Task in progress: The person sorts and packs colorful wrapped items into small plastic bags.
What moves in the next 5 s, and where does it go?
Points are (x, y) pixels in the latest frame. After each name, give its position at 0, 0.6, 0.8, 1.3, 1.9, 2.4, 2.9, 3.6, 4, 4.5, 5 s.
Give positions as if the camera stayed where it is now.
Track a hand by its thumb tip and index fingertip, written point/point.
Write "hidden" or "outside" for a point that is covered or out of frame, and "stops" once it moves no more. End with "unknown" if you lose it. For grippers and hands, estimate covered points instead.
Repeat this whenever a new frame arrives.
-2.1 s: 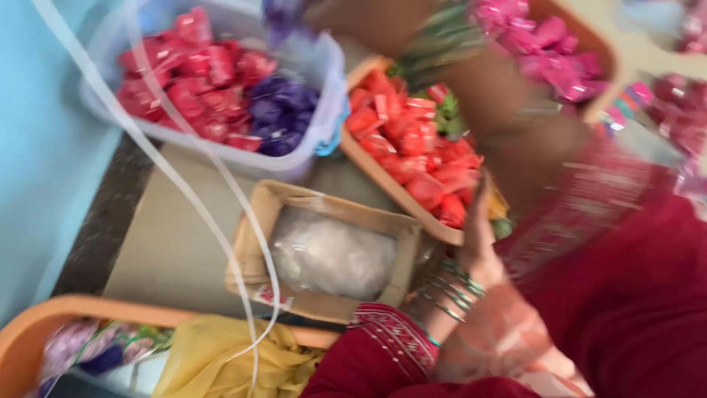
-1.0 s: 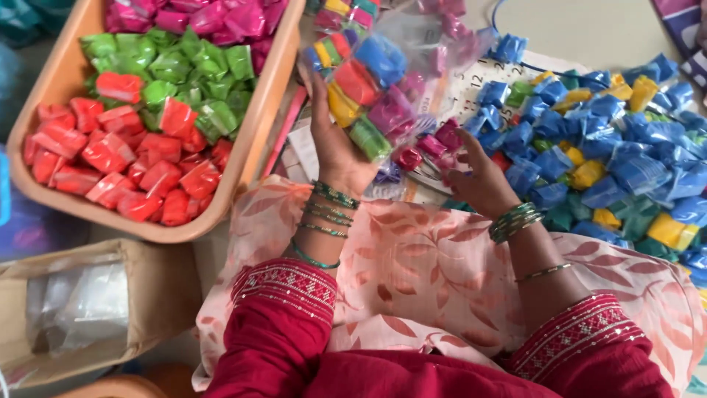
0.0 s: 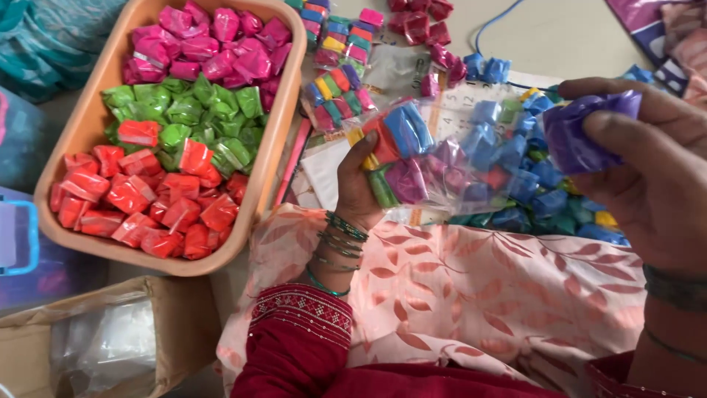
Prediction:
clear plastic bag of colorful packets: (425, 164) (458, 177) (462, 178) (465, 180) (479, 184) (479, 186) (480, 186) (480, 189) (478, 192) (486, 194) (483, 197)
purple wrapped packet: (585, 133) (505, 171) (494, 174) (473, 201) (477, 201) (469, 210) (476, 211) (463, 214) (467, 217) (472, 219) (492, 231)
left hand: (367, 132)/(393, 122) (397, 136)/(434, 134) (404, 137)/(439, 138) (406, 136)/(442, 140) (419, 142)/(452, 148) (421, 144)/(446, 146) (424, 147)/(439, 152) (424, 142)/(454, 153) (425, 144)/(450, 149) (424, 143)/(453, 150) (427, 145)/(459, 157)
right hand: (598, 121)/(573, 99) (508, 178)/(502, 143) (508, 176)/(493, 147) (499, 202)/(482, 182) (502, 201)/(493, 190) (496, 204)/(483, 188) (483, 213)/(490, 200) (481, 217)/(469, 200) (477, 221)/(487, 209) (502, 217)/(496, 203) (497, 225)/(485, 199)

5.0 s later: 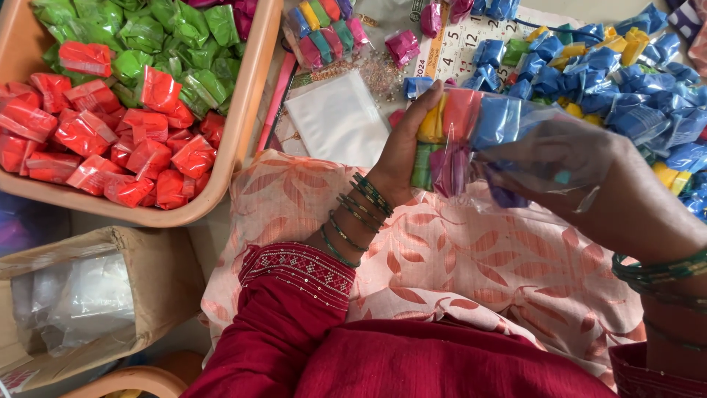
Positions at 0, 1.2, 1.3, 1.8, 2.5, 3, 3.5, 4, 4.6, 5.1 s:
clear plastic bag of colorful packets: (495, 149) (503, 157) (504, 158) (502, 170) (502, 168) (495, 168) (484, 167) (485, 157) (491, 158) (483, 122)
purple wrapped packet: (505, 188) hidden hidden hidden hidden hidden hidden hidden hidden (505, 145)
left hand: (433, 87)/(467, 103) (448, 93)/(468, 114) (447, 91)/(468, 110) (455, 101)/(482, 130) (456, 99)/(488, 132) (456, 102)/(476, 122) (461, 102)/(496, 133) (441, 93)/(464, 107) (443, 92)/(466, 108) (411, 71)/(464, 80)
right hand: (510, 181)/(499, 152) (512, 209)/(510, 181) (517, 199)/(511, 174) (515, 214)/(462, 187) (501, 227)/(457, 197) (503, 211)/(474, 188) (483, 197)/(455, 191) (490, 209)/(463, 190) (502, 220)/(471, 200) (541, 156)/(538, 117)

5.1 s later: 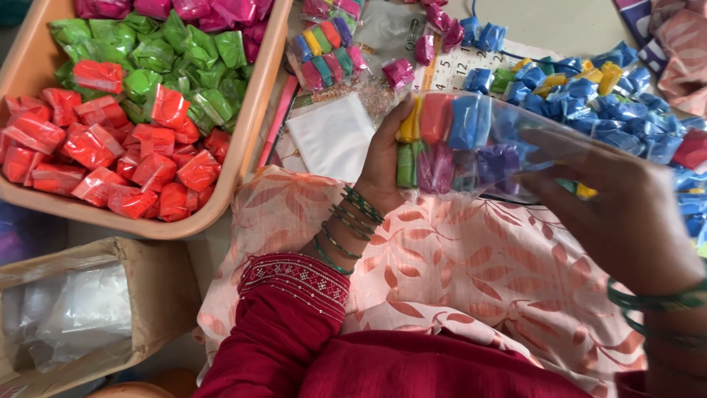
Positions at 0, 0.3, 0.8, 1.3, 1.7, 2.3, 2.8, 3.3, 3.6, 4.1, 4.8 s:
clear plastic bag of colorful packets: (477, 146) (476, 147) (471, 134) (478, 142) (475, 144) (480, 154) (487, 152) (487, 147) (480, 143) (484, 150) (493, 156)
purple wrapped packet: (497, 168) (478, 167) (494, 152) (512, 155) (499, 154) (489, 173) (498, 171) (507, 171) (508, 159) (531, 141) (490, 173)
left hand: (410, 97)/(458, 107) (430, 114)/(464, 112) (446, 128)/(465, 120) (441, 131)/(454, 119) (441, 129)/(453, 124) (459, 154)/(458, 130) (452, 136)/(457, 130) (448, 133)/(460, 125) (441, 127)/(452, 120) (449, 134)/(457, 124) (452, 134)/(460, 130)
right hand: (531, 179)/(527, 143) (504, 170)/(488, 120) (510, 138)/(504, 108) (535, 160)/(533, 129) (538, 148)/(522, 130) (549, 144)/(531, 144) (512, 188)/(515, 167) (522, 171)/(554, 143) (512, 178)/(512, 132) (565, 145)/(546, 141) (521, 174)/(509, 183)

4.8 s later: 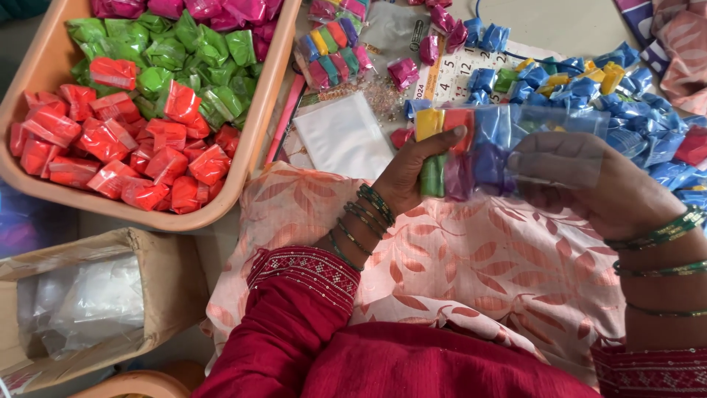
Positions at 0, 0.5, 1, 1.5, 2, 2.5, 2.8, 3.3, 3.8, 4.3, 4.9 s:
clear plastic bag of colorful packets: (495, 151) (498, 164) (495, 164) (495, 160) (494, 146) (500, 138) (507, 143) (494, 128) (497, 128) (503, 161) (504, 159)
purple wrapped packet: (493, 168) (490, 188) (484, 189) (479, 188) (478, 170) (482, 155) (488, 159) (486, 158) (482, 162) (489, 190) (494, 189)
left hand: (454, 131)/(462, 127) (464, 136)/(470, 133) (462, 132)/(466, 131) (457, 130)/(460, 134) (443, 118)/(459, 121) (445, 142)/(462, 134) (455, 147)/(469, 128) (454, 145)/(466, 128) (451, 143)/(460, 128) (467, 161)/(472, 140) (471, 157)/(472, 137)
right hand: (523, 168)/(511, 178) (498, 184)/(505, 194) (494, 184)/(502, 187) (493, 190)/(493, 188) (544, 180)/(505, 169) (542, 139)/(526, 141) (555, 165)/(533, 166) (558, 190)/(566, 157) (626, 135)/(594, 127) (530, 186)/(513, 168) (521, 179)/(512, 179)

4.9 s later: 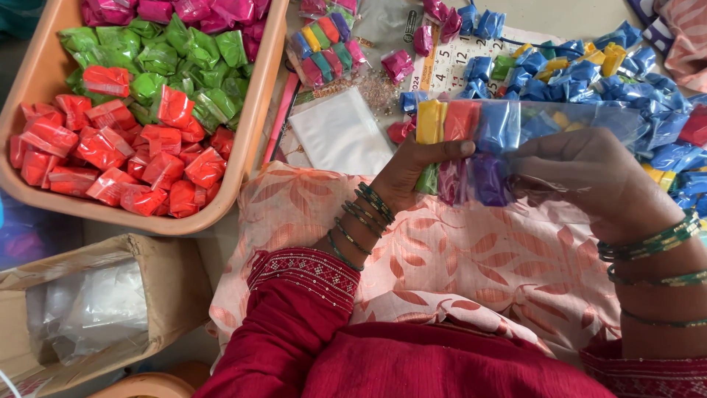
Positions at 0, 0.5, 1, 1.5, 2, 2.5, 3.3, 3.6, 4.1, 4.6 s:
clear plastic bag of colorful packets: (499, 149) (495, 152) (496, 156) (493, 154) (488, 152) (487, 155) (488, 147) (488, 148) (485, 147) (481, 150)
purple wrapped packet: (490, 180) (480, 179) (478, 182) (477, 181) (475, 177) (471, 180) (473, 173) (476, 174) (473, 173) (470, 175)
right hand: (518, 168)/(509, 168) (505, 165)/(519, 181) (498, 176)/(510, 178) (500, 175)/(505, 175) (496, 183)/(497, 179) (490, 173)/(495, 174) (499, 177)/(497, 164) (504, 159)/(502, 127) (490, 158)/(484, 131) (488, 148)/(487, 108)

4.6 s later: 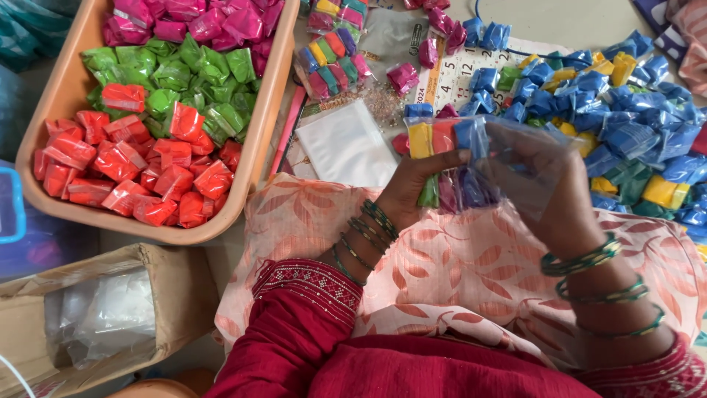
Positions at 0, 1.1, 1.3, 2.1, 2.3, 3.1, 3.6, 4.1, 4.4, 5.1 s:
clear plastic bag of colorful packets: (486, 164) (405, 106) (402, 105) (386, 98) (384, 100) (398, 104) (389, 105) (424, 120) (427, 123) (437, 128)
purple wrapped packet: (476, 187) (417, 126) (418, 124) (407, 116) (403, 117) (414, 124) (405, 121) (427, 139) (430, 143) (439, 148)
left hand: (461, 156)/(466, 138) (324, 91)/(355, 75) (323, 91)/(353, 72) (313, 93)/(341, 71) (312, 94)/(338, 72) (321, 93)/(346, 89) (320, 99)/(350, 81) (346, 101)/(378, 96) (351, 102)/(380, 102) (365, 104)/(389, 114)
right hand: (491, 162)/(490, 123) (437, 153)/(449, 149) (435, 152)/(453, 152) (506, 129)/(504, 125) (505, 131)/(503, 127) (503, 132)/(501, 126) (500, 134)/(499, 128) (498, 130)/(498, 128) stops

